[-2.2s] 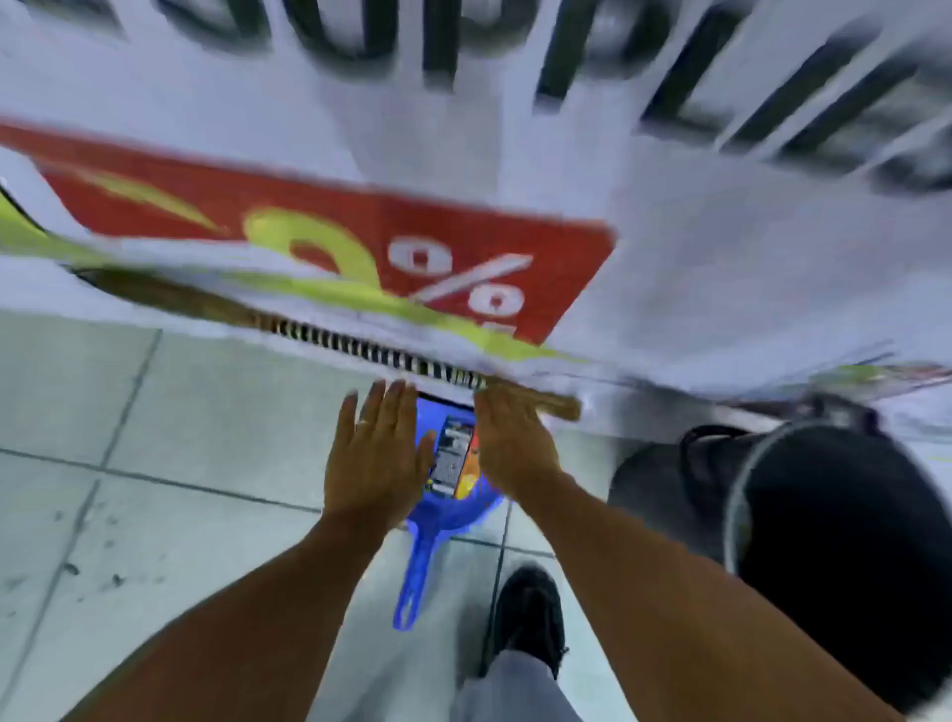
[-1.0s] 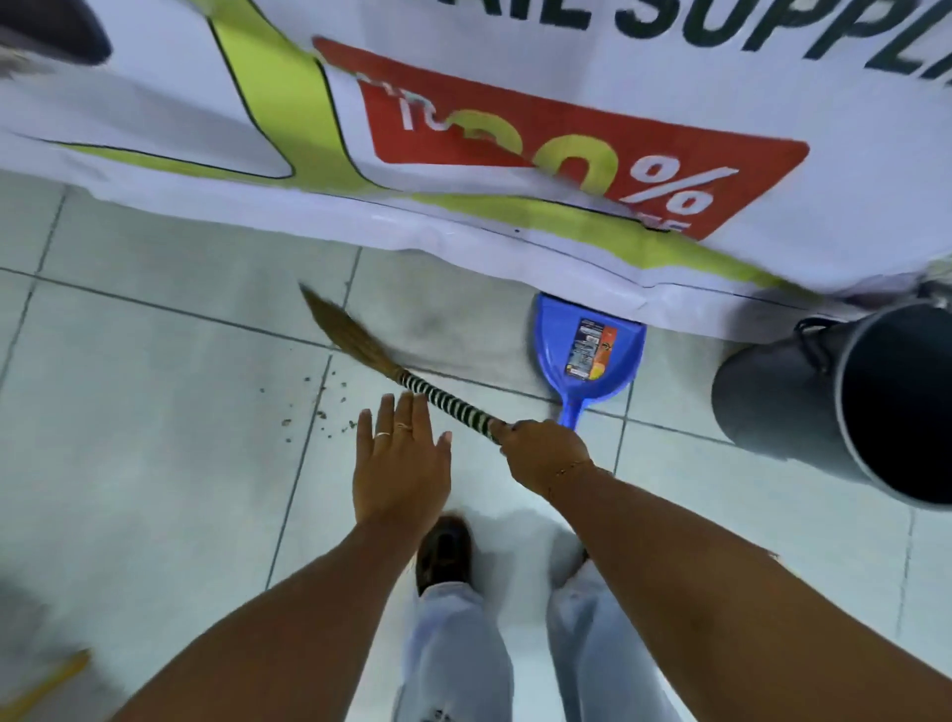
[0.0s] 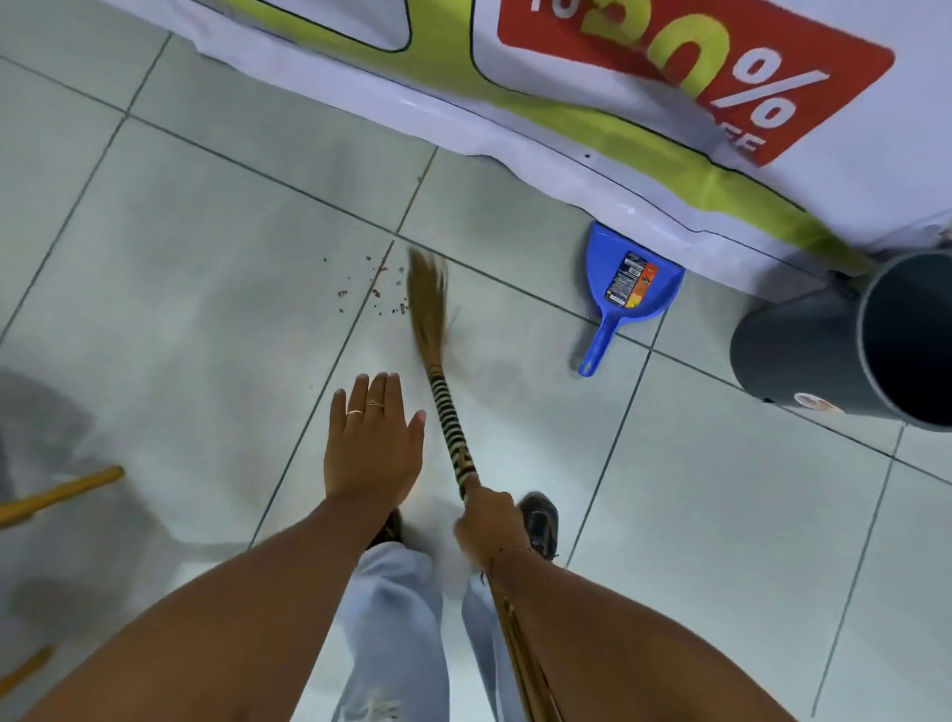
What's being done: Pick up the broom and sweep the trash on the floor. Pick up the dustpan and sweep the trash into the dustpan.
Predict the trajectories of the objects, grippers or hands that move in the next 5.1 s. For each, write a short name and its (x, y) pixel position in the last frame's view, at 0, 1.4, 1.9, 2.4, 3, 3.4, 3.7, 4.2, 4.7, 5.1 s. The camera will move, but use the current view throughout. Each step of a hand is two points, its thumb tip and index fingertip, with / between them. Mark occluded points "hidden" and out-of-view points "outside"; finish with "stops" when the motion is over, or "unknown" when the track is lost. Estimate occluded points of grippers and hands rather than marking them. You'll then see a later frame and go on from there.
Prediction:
straw broom with striped handle: (454, 435) (494, 279) (467, 168) (452, 241) (468, 435) (370, 446) (403, 409) (659, 275) (658, 291) (647, 294)
small brown trash crumbs: (372, 290) (338, 296) (349, 308) (349, 308) (349, 308) (327, 305) stops
left hand: (417, 418)/(386, 381) (440, 258)/(400, 241) (421, 287)/(380, 273) (404, 303)/(363, 289) (317, 428)/(288, 403) (267, 453)/(237, 421) (293, 440)/(261, 404) (606, 326)/(584, 292) (636, 338)/(606, 311) (599, 332)/(586, 328)
right hand: (468, 509)/(468, 482) (587, 305)/(554, 289) (512, 199)/(505, 191) (518, 236)/(502, 236) (500, 499)/(497, 490) (392, 504)/(395, 486) (448, 495)/(447, 463) (692, 332)/(696, 340) (688, 335)/(684, 344) (670, 317)/(661, 335)

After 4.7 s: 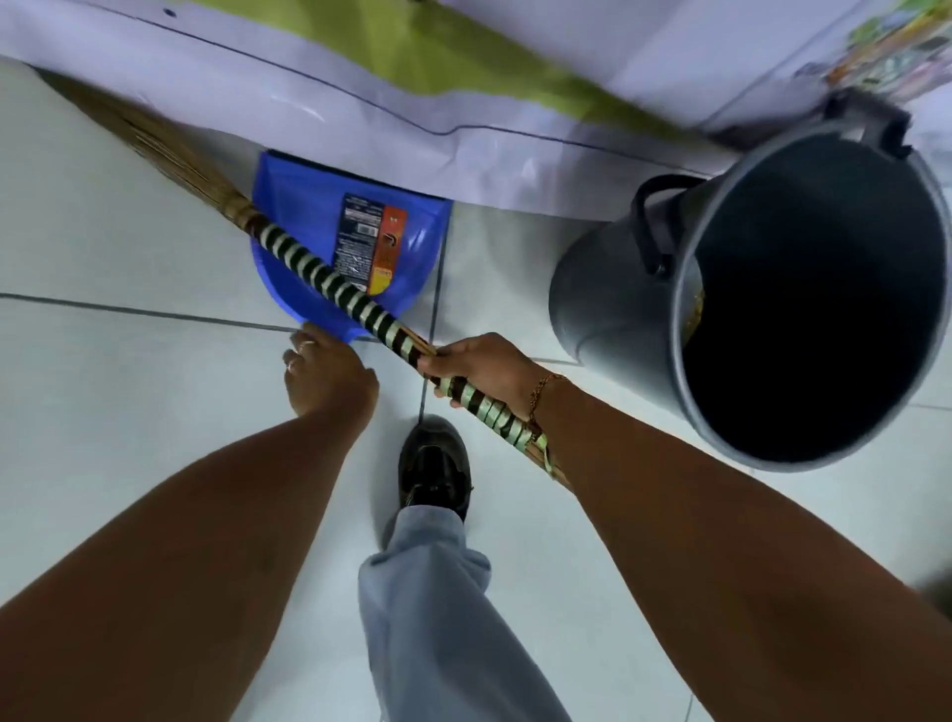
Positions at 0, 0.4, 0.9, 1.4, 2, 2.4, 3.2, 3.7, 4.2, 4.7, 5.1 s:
straw broom with striped handle: (350, 298) (317, 317) (313, 311) (200, 379) outside outside (37, 539) (71, 526) (60, 552) outside outside
blue plastic dustpan: (350, 250) (350, 250) (356, 259) (219, 356) outside outside outside outside outside outside outside
left hand: (365, 367)/(304, 332) (293, 379)/(281, 370) (372, 379)/(333, 369) (192, 497)/(157, 473) outside outside outside outside outside outside outside
right hand: (419, 369)/(425, 376) (366, 357)/(370, 383) (365, 349)/(372, 369) (259, 466)/(257, 402) outside outside (62, 577)/(47, 528) (93, 563)/(83, 518) (77, 599)/(79, 562) outside outside

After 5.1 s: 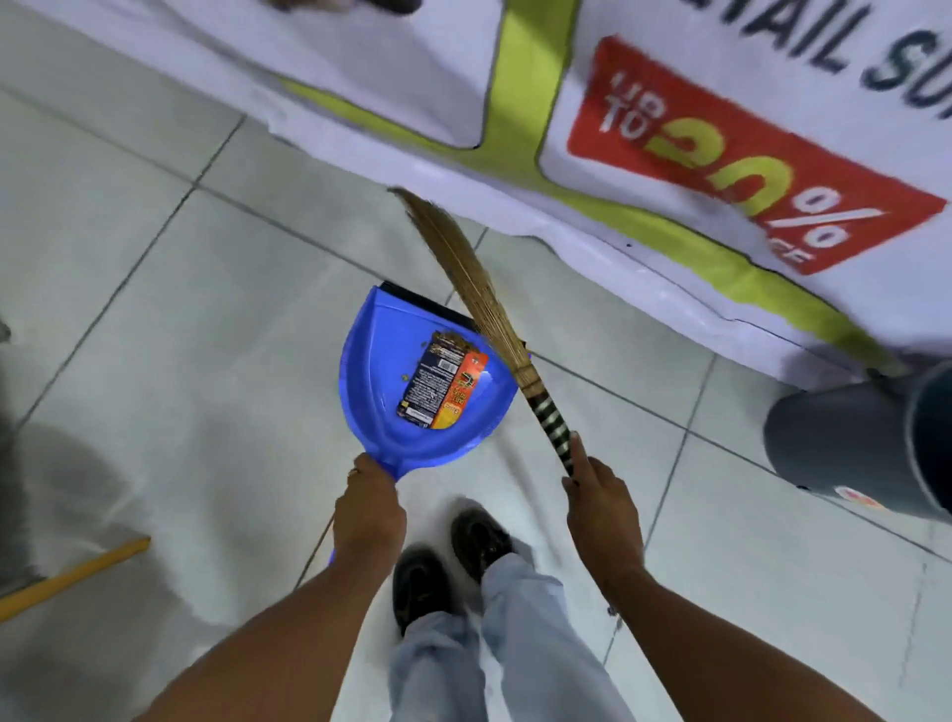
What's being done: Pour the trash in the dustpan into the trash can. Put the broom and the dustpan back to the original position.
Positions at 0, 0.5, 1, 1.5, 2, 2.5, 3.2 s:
straw broom with striped handle: (556, 432) (791, 429) (885, 523) (921, 533) (893, 483) (725, 258) (612, 286)
blue plastic dustpan: (424, 384) (684, 353) outside outside (872, 360) (623, 320) (658, 329)
small brown trash crumbs: (451, 342) (641, 332) outside hidden hidden hidden hidden
left hand: (389, 490)/(371, 467) (633, 429)/(624, 403) outside outside (784, 394)/(790, 363) (582, 366)/(575, 358) (645, 378)/(627, 367)
right hand: (571, 483)/(575, 435) (804, 471)/(816, 434) (913, 565)/(896, 529) (943, 574)/(924, 536) (908, 503)/(890, 474) (752, 282)/(742, 273) (712, 343)/(706, 327)

